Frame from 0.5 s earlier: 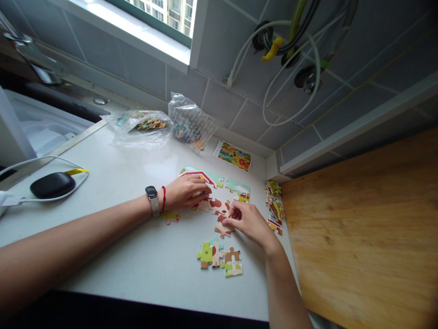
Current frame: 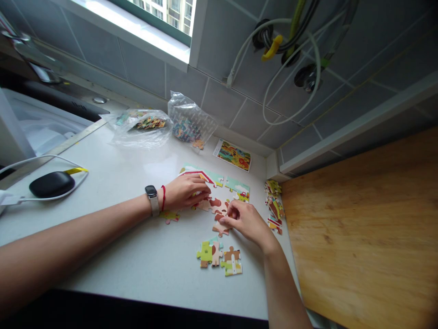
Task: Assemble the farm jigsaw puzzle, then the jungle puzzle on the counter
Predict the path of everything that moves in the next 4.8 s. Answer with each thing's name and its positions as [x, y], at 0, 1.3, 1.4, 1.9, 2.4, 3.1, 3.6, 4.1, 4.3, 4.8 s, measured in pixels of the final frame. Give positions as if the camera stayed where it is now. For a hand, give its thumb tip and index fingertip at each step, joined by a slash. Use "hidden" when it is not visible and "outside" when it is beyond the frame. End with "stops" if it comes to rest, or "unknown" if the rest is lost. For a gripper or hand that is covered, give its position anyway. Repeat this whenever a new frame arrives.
pink cow-body puzzle piece: [222, 227] [207, 221] stops
lime green and pink puzzle piece: [207, 253] [207, 253] [207, 253] [207, 253] [207, 253] [207, 253] [210, 251] [213, 247] [225, 239] [224, 233]
left hand: [209, 194]/[209, 197] [204, 227]/[214, 208] [202, 231]/[211, 211] [201, 230]/[209, 214] [202, 228]/[213, 208] [208, 198]/[213, 199] [207, 199]/[213, 202] stops
right hand: [222, 219]/[230, 219] [208, 215]/[218, 221] [207, 215]/[218, 226] [206, 214]/[217, 229] [243, 191]/[247, 210] [211, 254]/[211, 235] [213, 255]/[205, 236] [220, 245]/[208, 241] [232, 232]/[216, 224] [228, 219]/[231, 217]

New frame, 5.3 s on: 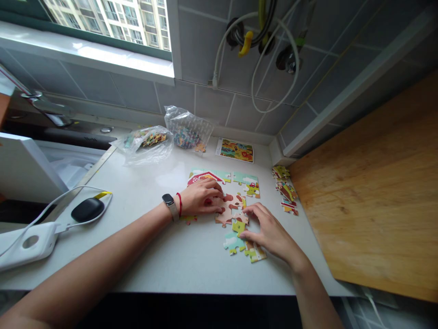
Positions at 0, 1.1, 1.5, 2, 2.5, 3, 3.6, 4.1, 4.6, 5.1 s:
joined spotted cow puzzle section: [234, 202] [234, 202] [234, 202] [234, 202] [225, 203] [235, 206] stops
lime green and pink puzzle piece: [240, 226] [202, 215] [205, 213] [205, 208] [210, 209] [215, 211] [217, 215] stops
left hand: [224, 212]/[225, 201] [202, 192]/[206, 202] [209, 229]/[213, 211] [206, 224]/[210, 215] [205, 221]/[212, 213] [210, 233]/[223, 216] [209, 221]/[216, 212] [206, 211]/[212, 204] [199, 196]/[202, 186] [198, 194]/[203, 187]
right hand: [241, 233]/[242, 216] [221, 208]/[219, 206] [220, 223]/[216, 206] [222, 223]/[219, 207] [223, 222]/[221, 206] [235, 225]/[234, 210] unknown

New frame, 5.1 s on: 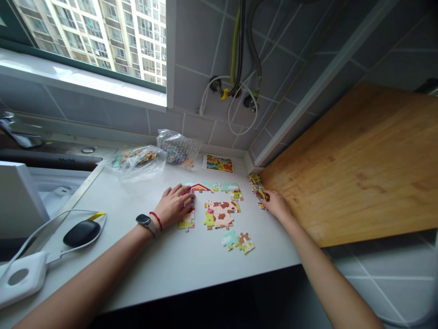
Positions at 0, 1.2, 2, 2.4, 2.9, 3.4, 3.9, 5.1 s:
sky-blue cloud puzzle piece: [230, 240] [230, 240] [230, 240] [230, 240] [230, 240] [230, 240] [230, 240] [232, 250]
brown puzzle piece with green stripe: [263, 195] [264, 216] [255, 215] [214, 218] [205, 221] [203, 222] [208, 221] [208, 222]
left hand: [192, 204]/[194, 197] [196, 205]/[204, 199] [183, 191]/[188, 190] [195, 202]/[199, 203] [195, 206]/[202, 203] [195, 212]/[206, 204] [201, 227]/[207, 214] [202, 224]/[204, 214]
right hand: [262, 198]/[261, 192] [260, 219]/[261, 213] [256, 222]/[257, 216] [221, 225]/[217, 216] [212, 223]/[206, 216] [210, 229]/[202, 212] [215, 218]/[209, 212] [237, 262]/[229, 248]

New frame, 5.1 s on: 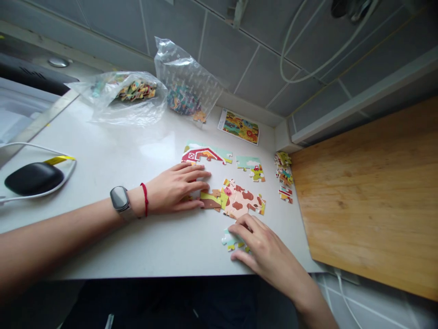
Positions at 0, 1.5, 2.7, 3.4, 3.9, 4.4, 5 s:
sky-blue cloud puzzle piece: [234, 240] [222, 162] [239, 162] [239, 162] [234, 155] stops
left hand: [202, 203]/[208, 190] [198, 183]/[200, 179] [224, 164]/[230, 164] [224, 164]/[229, 163] [197, 163]/[208, 149] [182, 148]/[185, 132] [213, 220]/[236, 187]
right hand: [237, 257]/[231, 240] [224, 155]/[226, 154] [242, 169]/[244, 163] [237, 171]/[237, 166] [238, 170]/[237, 165] [241, 167]/[241, 161] [268, 154]/[259, 156]

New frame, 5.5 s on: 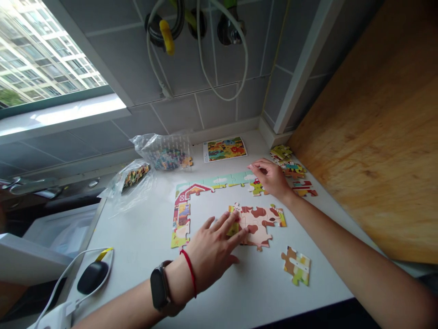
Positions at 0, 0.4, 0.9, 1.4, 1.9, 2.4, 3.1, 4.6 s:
pink cow-body puzzle piece: [257, 236] [257, 235] [256, 232] [255, 232] [253, 230] [252, 227] stops
joined spotted cow puzzle section: [259, 218] [260, 218] [258, 213] [257, 213] [256, 211] [256, 208] [254, 207] [239, 217]
left hand: [237, 262]/[249, 230] [240, 240]/[247, 218] [238, 237]/[246, 221] [236, 234]/[245, 223] [235, 233]/[244, 220] [234, 229]/[244, 216] [233, 227]/[242, 214] [199, 201]/[210, 197]
right hand: [249, 166]/[248, 171] [249, 166]/[247, 172] [255, 160]/[251, 164] [258, 176]/[262, 182] [276, 210]/[272, 199] [266, 193]/[270, 194] [263, 194]/[270, 191] [240, 198]/[241, 205]

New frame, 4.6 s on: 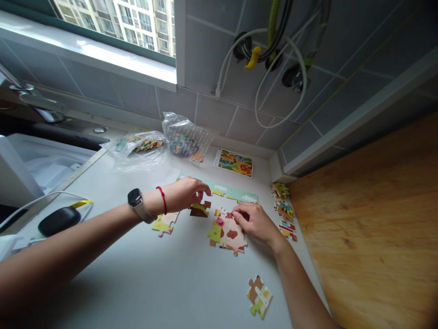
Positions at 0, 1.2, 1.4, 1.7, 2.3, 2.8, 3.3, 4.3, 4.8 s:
brown puzzle piece with green stripe: [200, 209] [220, 209] [226, 209] [227, 210] [252, 195] [225, 216] stops
teal and brown puzzle piece: [285, 210] [285, 210] [285, 210] [285, 210] hidden hidden [286, 211] [189, 228] [189, 228]
left hand: [198, 197]/[209, 199] [213, 200]/[215, 198] [215, 208]/[220, 206] [208, 208]/[221, 210] [204, 256]/[214, 232] [203, 266]/[211, 237] [204, 225]/[211, 215] [178, 197]/[184, 198] [175, 195]/[182, 198]
right hand: [234, 213]/[231, 219] [228, 214]/[229, 218] [234, 206]/[235, 211] [236, 203]/[236, 208] [262, 193]/[262, 196] [257, 197]/[259, 202] [282, 216]/[284, 206] [277, 211]/[277, 199] [285, 216]/[283, 201]

